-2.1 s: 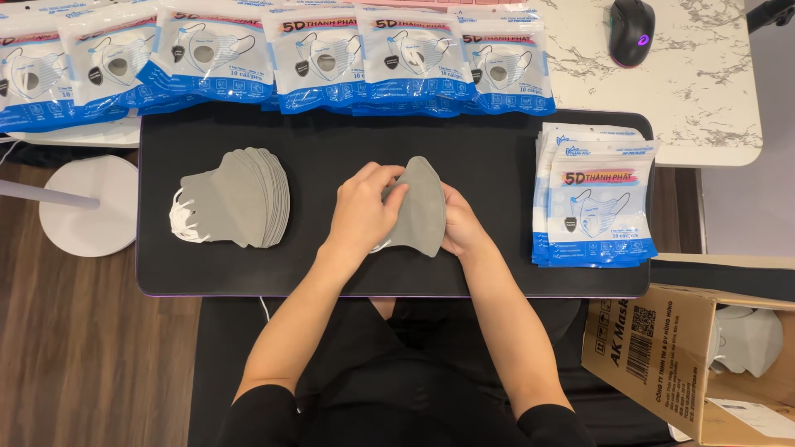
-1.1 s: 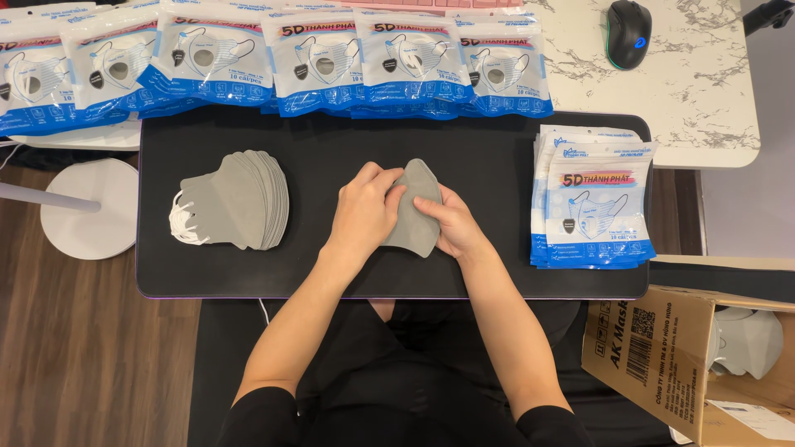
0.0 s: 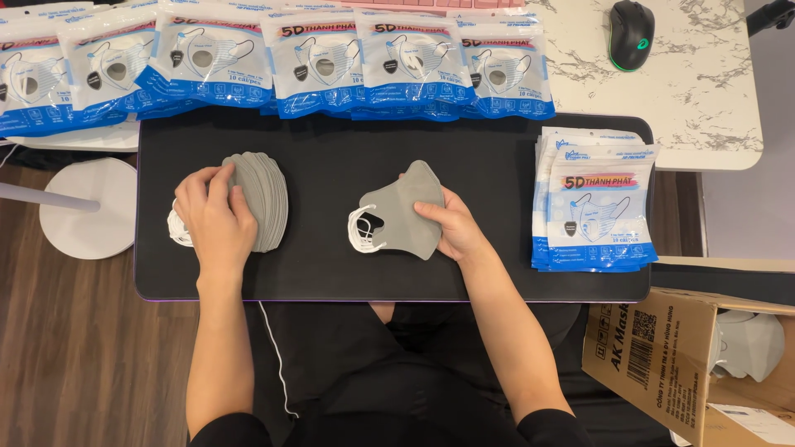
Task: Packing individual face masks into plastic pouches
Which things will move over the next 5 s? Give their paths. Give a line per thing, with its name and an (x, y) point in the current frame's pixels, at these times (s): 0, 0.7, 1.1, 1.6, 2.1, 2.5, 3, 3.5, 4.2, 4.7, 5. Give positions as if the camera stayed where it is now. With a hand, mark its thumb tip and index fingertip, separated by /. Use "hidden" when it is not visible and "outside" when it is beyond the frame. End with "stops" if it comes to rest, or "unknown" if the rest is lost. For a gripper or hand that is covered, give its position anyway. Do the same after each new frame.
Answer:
gray face mask: (234, 202) (229, 204) (231, 203) (242, 209) (354, 234) (412, 219) hidden hidden hidden hidden hidden
blue and white plastic mask pouch: (599, 207) (599, 207) (599, 207) (599, 207) (599, 207) (599, 207) (599, 207) (599, 207) (605, 207) (605, 205) (432, 206)
left hand: (233, 188)/(232, 170) (240, 186)/(223, 164) (239, 187)/(215, 161) (218, 187)/(229, 175) (350, 194)/(358, 179) (406, 184)/(408, 172) (408, 179)/(411, 167) (404, 186)/(392, 161) (578, 254)/(567, 222) (563, 224)/(568, 220) (380, 180)/(394, 182)

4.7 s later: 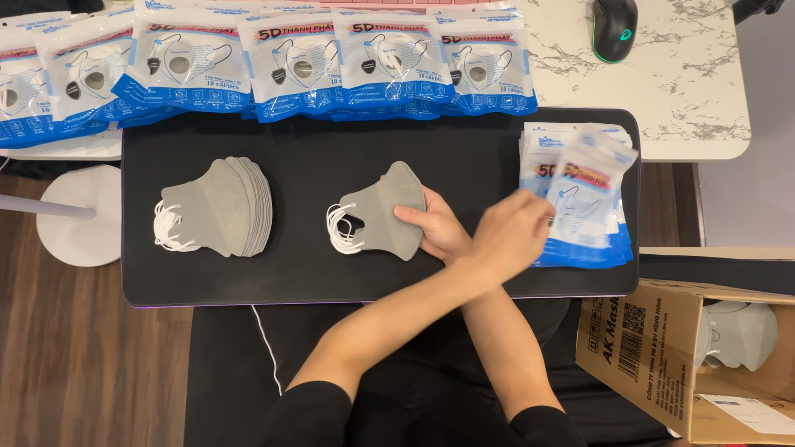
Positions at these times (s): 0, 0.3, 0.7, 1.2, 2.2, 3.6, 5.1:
bunch of gray face masks: (385, 214) (393, 215) (402, 216) (391, 227) (381, 249) hidden hidden
blue and white plastic mask pouch: (584, 199) (407, 206) (330, 217) (319, 212) (322, 233) (386, 221) (377, 226)
left hand: (543, 219)/(549, 215) (356, 181)/(370, 183) (380, 209)/(365, 200) (359, 233)/(368, 222) (383, 253)/(381, 229) (403, 291)/(401, 273) (361, 272)/(368, 269)
right hand: (392, 207)/(387, 185) (380, 211)/(379, 191) (381, 213)/(378, 190) (386, 230)/(382, 218) (382, 256)/(388, 238) (389, 244)/(381, 224) (386, 268)/(398, 249)

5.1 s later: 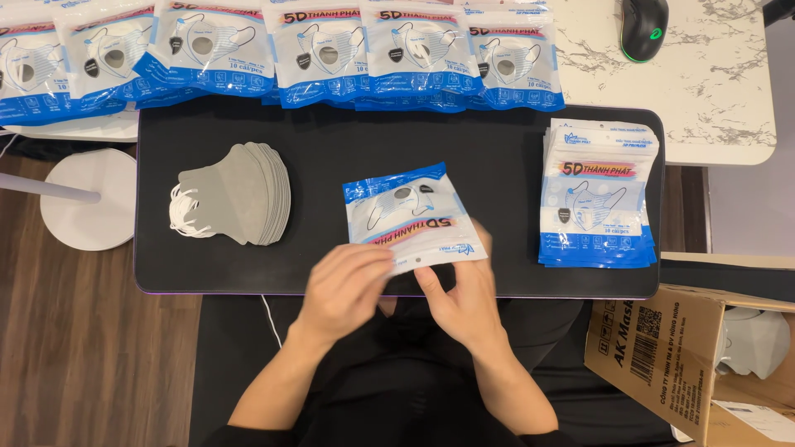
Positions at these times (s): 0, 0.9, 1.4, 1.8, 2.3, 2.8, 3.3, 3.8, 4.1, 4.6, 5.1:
blue and white plastic mask pouch: (412, 221) (420, 262) (416, 272) (414, 277) (413, 282) (413, 283) (410, 282) (410, 284) (411, 285) (377, 227) (663, 99)
left hand: (391, 268)/(399, 264) (369, 266)/(359, 250) (353, 260)/(361, 273) (349, 263)/(363, 278) (351, 270)/(375, 286) (356, 274)/(380, 287) (367, 279)/(388, 290) (390, 286)/(396, 293) (401, 289)/(405, 297) (365, 256)/(364, 239) (390, 275)/(379, 259)
right hand: (416, 265)/(427, 245) (483, 263)/(511, 255) (470, 269)/(467, 273) (474, 268)/(470, 278) (462, 271)/(460, 280) (464, 264)/(452, 277) (454, 271)/(440, 284) (437, 273)/(423, 287) (437, 281)/(416, 292) (394, 322)/(421, 266) (649, 159)/(700, 166)

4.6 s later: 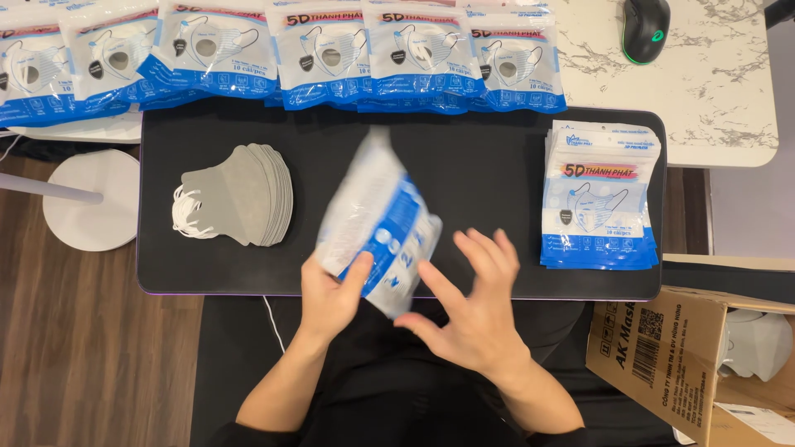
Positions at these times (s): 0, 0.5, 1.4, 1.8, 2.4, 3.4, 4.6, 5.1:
blue and white plastic mask pouch: (378, 226) (663, 99) (717, 124) (709, 113) stops
gray face mask: (230, 196) (230, 196) (230, 196) (230, 196) (230, 196) (235, 196) (412, 226) (421, 216)
left hand: (366, 255)/(365, 239) (390, 274)/(380, 258) (389, 260)/(375, 238) (387, 262)/(373, 240) (252, 172)/(228, 149) (228, 167)/(216, 168) (422, 198)/(420, 185) (287, 179)/(267, 163)
right hand: (395, 321)/(422, 265) (649, 158)/(700, 166) (746, 137)/(749, 134) (724, 115)/(753, 120) (458, 209)/(458, 190) (429, 202)/(409, 195) (457, 195)/(402, 196) (462, 183)/(404, 177)

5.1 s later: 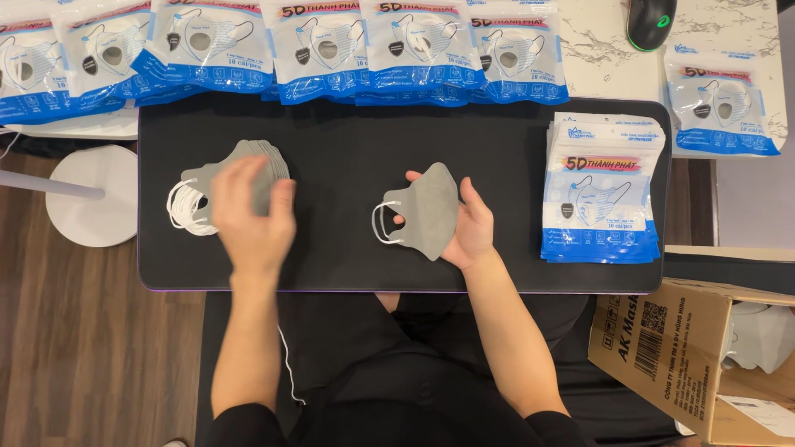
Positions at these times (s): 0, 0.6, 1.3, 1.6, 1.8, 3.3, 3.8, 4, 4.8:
gray face mask: (232, 190) (239, 191) (238, 188) (216, 198) (199, 215) (421, 219) (421, 219) (422, 218) hidden
left hand: (287, 175)/(266, 159) (240, 174)/(232, 155) (242, 174)/(224, 163) (202, 187)/(197, 195) (162, 230)/(163, 230) (421, 187)/(413, 183) (419, 187)/(407, 192) (419, 186)/(406, 193) (225, 170)/(233, 160)
right hand: (466, 178)/(406, 172) (458, 182)/(406, 177) (454, 181)/(404, 178) (441, 190)/(404, 179) (443, 188)/(402, 181) (426, 219)/(415, 196) (425, 220)/(416, 199) (426, 220)/(415, 200) (419, 213)/(401, 186)

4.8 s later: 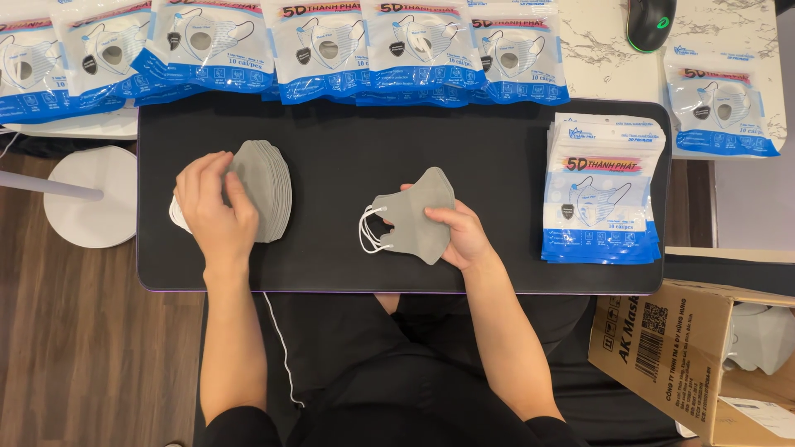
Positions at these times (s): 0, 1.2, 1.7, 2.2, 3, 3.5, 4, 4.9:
gray face mask: (240, 191) (239, 193) (242, 193) (294, 217) (424, 219) (425, 219) hidden hidden
left hand: (226, 170)/(234, 160) (247, 174)/(226, 156) (242, 175)/(229, 169) (278, 202)/(265, 191) (421, 190)/(417, 182) (421, 195)/(413, 183) (417, 200)/(415, 173) (243, 179)/(234, 154)
right hand: (420, 213)/(402, 186) (421, 214)/(403, 187) (420, 214)/(403, 187) (421, 212)/(403, 186) (447, 194)/(422, 184) (422, 217)/(416, 196) (423, 217)/(414, 197) (417, 218)/(403, 183)

